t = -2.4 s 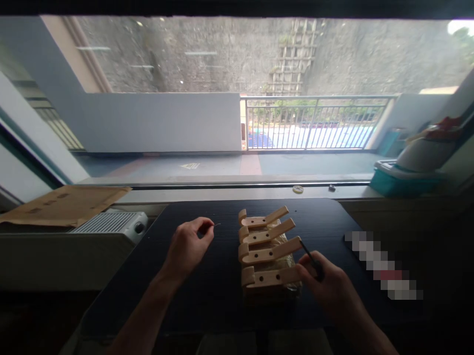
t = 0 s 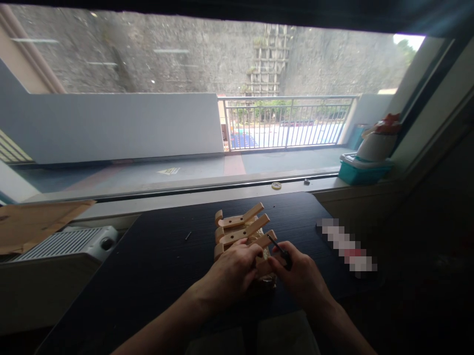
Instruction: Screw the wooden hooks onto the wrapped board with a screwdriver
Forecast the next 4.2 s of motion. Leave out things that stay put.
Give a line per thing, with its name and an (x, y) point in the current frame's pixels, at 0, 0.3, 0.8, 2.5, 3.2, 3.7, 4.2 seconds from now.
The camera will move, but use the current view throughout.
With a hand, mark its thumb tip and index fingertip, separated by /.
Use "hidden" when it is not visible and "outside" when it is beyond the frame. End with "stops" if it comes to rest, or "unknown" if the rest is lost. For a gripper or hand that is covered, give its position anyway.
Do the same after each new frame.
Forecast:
black-handled screwdriver: (281, 250) (294, 266) (271, 262) hidden hidden hidden (252, 263)
left hand: (258, 270)/(262, 267) (256, 271)/(265, 257) (257, 271)/(263, 258) (260, 271)/(257, 278) (261, 269)/(262, 276) (261, 271)/(262, 276) (249, 278)/(251, 281)
right hand: (275, 259)/(275, 256) (302, 269)/(291, 270) (276, 265)/(269, 271) unknown

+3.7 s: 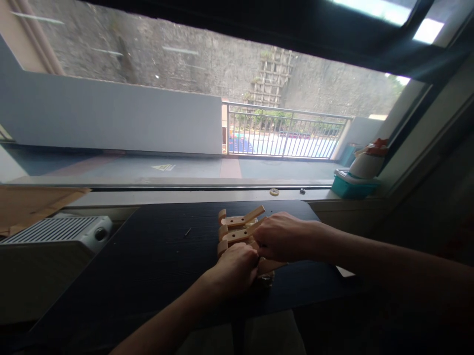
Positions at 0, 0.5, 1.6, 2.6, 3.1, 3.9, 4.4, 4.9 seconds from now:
black-handled screwdriver: hidden (258, 256) (255, 259) (259, 250) (257, 252) (256, 255) (283, 241) (288, 254)
left hand: (263, 266)/(262, 272) (250, 273)/(251, 276) (252, 278)/(255, 281) (252, 278)/(256, 281) (251, 279)/(254, 283) (251, 278)/(256, 282) (252, 273)/(253, 277) (258, 266)/(258, 271)
right hand: (260, 251)/(267, 253) (263, 250)/(257, 255) (255, 257)/(254, 259) (260, 254)/(261, 251) (258, 248)/(264, 248) (263, 258)/(266, 260) (285, 245)/(282, 247) (290, 261)/(284, 251)

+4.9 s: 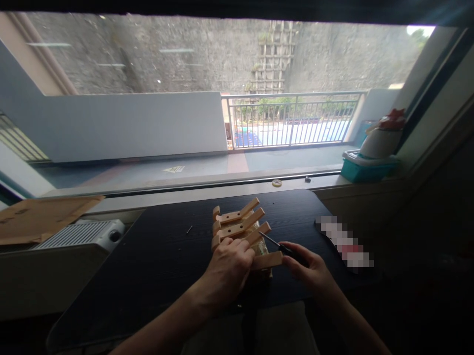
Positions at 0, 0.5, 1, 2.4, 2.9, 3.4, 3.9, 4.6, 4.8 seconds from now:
black-handled screwdriver: (284, 248) (271, 249) (279, 241) (277, 246) (274, 235) (288, 235) (273, 251) (279, 234) (281, 233)
wooden hook: (259, 262) (260, 261) (262, 259) (259, 265) (247, 257) (251, 260) (242, 276) (245, 260) (248, 259)
left hand: (251, 261)/(253, 266) (249, 265)/(252, 267) (252, 264)/(252, 271) (251, 260)/(251, 267) (226, 254)/(236, 246) (233, 253)/(243, 246) (212, 281)/(223, 269) (225, 257)/(234, 245) (228, 257)/(236, 246)
right hand: (284, 255)/(280, 244) (272, 259)/(269, 251) (263, 256)/(268, 256) (265, 258)/(268, 260) (263, 243)/(266, 249) (273, 242)/(278, 245) (259, 261)/(265, 265) (265, 244)/(271, 246) (267, 243)/(272, 245)

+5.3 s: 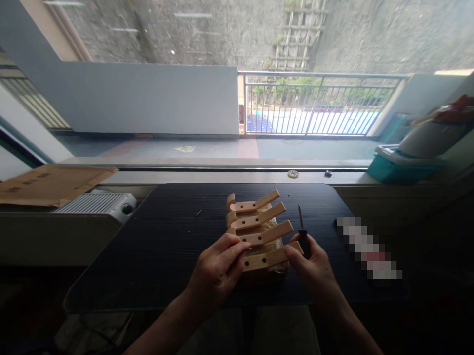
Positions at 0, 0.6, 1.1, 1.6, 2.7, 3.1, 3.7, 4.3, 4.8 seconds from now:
black-handled screwdriver: (303, 234) (306, 237) (305, 236) (306, 236) (289, 264) (283, 259) (277, 250) (276, 244) (270, 238)
wooden hook: (263, 261) (273, 259) stops
left hand: (242, 256)/(254, 246) (262, 261)/(267, 264) (265, 262)/(267, 268) (267, 260)/(268, 266) (268, 259)/(281, 241) (271, 261)/(280, 245) (271, 258)/(272, 250) (266, 256)/(272, 247) (266, 255)/(271, 243)
right hand: (286, 245)/(291, 248) (289, 247)/(296, 249) (289, 247)/(295, 249) (287, 245)/(294, 247) (299, 270)/(282, 263) (291, 264)/(289, 275) (280, 259)/(281, 266) (275, 253)/(285, 252) (268, 241)/(273, 240)

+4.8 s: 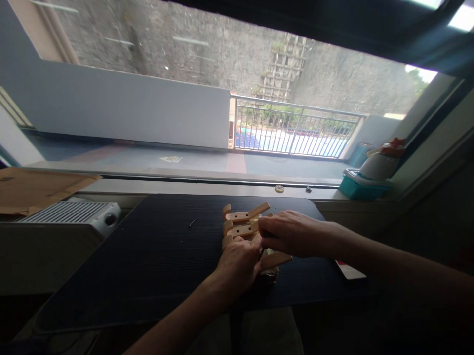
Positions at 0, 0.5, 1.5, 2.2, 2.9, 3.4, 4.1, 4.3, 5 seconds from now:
black-handled screwdriver: (266, 240) (266, 239) (266, 246) (267, 248) (268, 250) (269, 248) (298, 250) (292, 250) (288, 247)
left hand: (260, 258)/(264, 247) (261, 260)/(265, 248) (264, 261)/(262, 258) (267, 265)/(267, 254) (268, 263)/(267, 252) (264, 261)/(265, 250) (260, 259)/(269, 231) stops
right hand: (265, 242)/(267, 242) (267, 239)/(268, 242) (264, 244)/(267, 247) (267, 246)/(270, 249) (268, 247)/(272, 250) (267, 246)/(272, 248) (302, 257)/(296, 252) (290, 259)/(286, 245) (280, 249)/(277, 244)

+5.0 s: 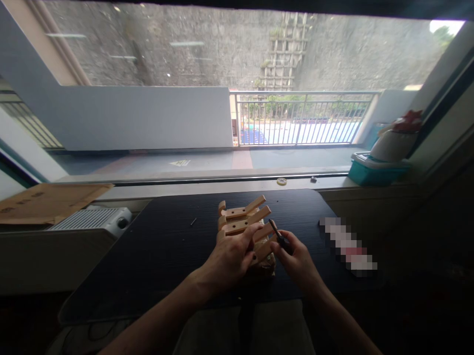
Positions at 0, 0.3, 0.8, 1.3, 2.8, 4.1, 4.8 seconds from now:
black-handled screwdriver: (281, 241) (280, 244) (286, 246) (284, 246) (281, 253) (267, 242) (259, 243)
left hand: (252, 254)/(264, 228) (251, 255)/(264, 229) (252, 243)/(262, 216) (252, 244)/(262, 218) (263, 256)/(275, 226) (265, 255)/(269, 233) (265, 255)/(267, 245)
right hand: (272, 243)/(272, 238) (271, 245)/(272, 237) (276, 247)/(275, 244) (276, 249)/(276, 243) (278, 256)/(279, 241) (278, 243)/(266, 253) (268, 246)/(266, 257)

